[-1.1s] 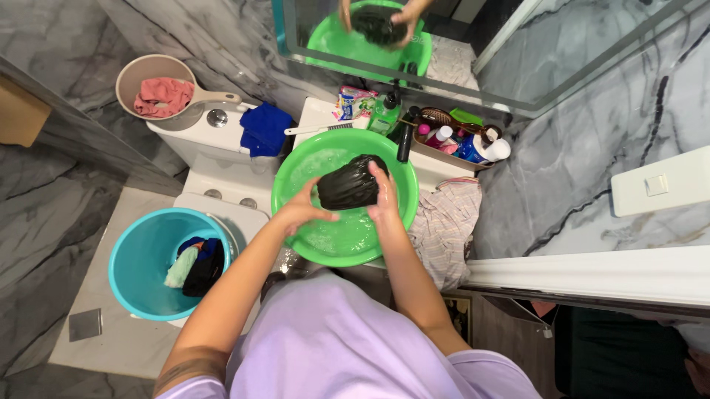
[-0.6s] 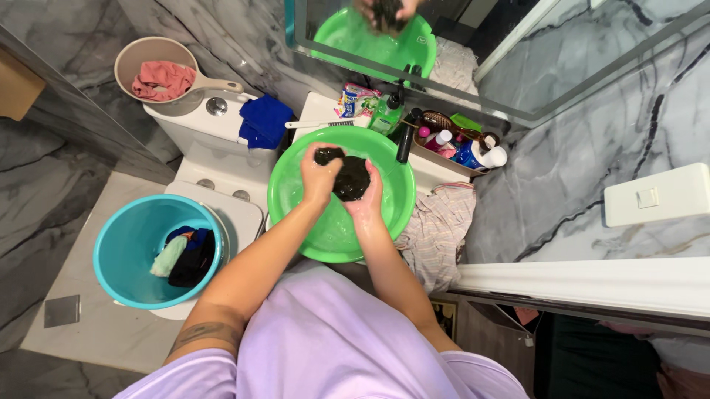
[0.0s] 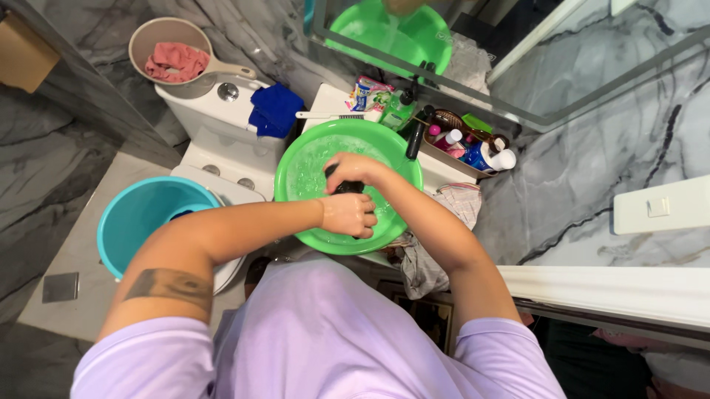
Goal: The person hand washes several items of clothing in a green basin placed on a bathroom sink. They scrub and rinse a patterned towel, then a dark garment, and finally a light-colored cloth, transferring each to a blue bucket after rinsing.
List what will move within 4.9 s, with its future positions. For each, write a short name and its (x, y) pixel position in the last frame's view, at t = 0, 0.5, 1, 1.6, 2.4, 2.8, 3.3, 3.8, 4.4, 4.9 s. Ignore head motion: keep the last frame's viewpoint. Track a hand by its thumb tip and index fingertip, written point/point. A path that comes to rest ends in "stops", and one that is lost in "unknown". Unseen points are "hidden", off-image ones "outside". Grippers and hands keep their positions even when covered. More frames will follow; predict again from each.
dark olive garment: (348, 188) (324, 197) (252, 200) (191, 240) stops
light striped cloth: (442, 238) (442, 238) (442, 238) (442, 238) (442, 238) (458, 244) (511, 250) (416, 162) (360, 192) (364, 190)
blue plastic bucket: (155, 225) (155, 225) (155, 225) (164, 240) (171, 243) stops
left hand: (357, 229)/(358, 227) (352, 223)/(356, 222) (221, 186)/(218, 184) (148, 261)/(128, 278) (288, 205)/(289, 194) (355, 216)/(361, 207) (444, 238)/(463, 165) (331, 163)/(332, 147) (355, 154)/(365, 135) (330, 197)/(325, 182)
right hand: (330, 187)/(331, 181) (317, 184)/(316, 182) (275, 181)/(270, 176) (201, 227)/(197, 208) (431, 262)/(464, 248) (485, 255)/(499, 252) (639, 216)/(702, 204) unknown

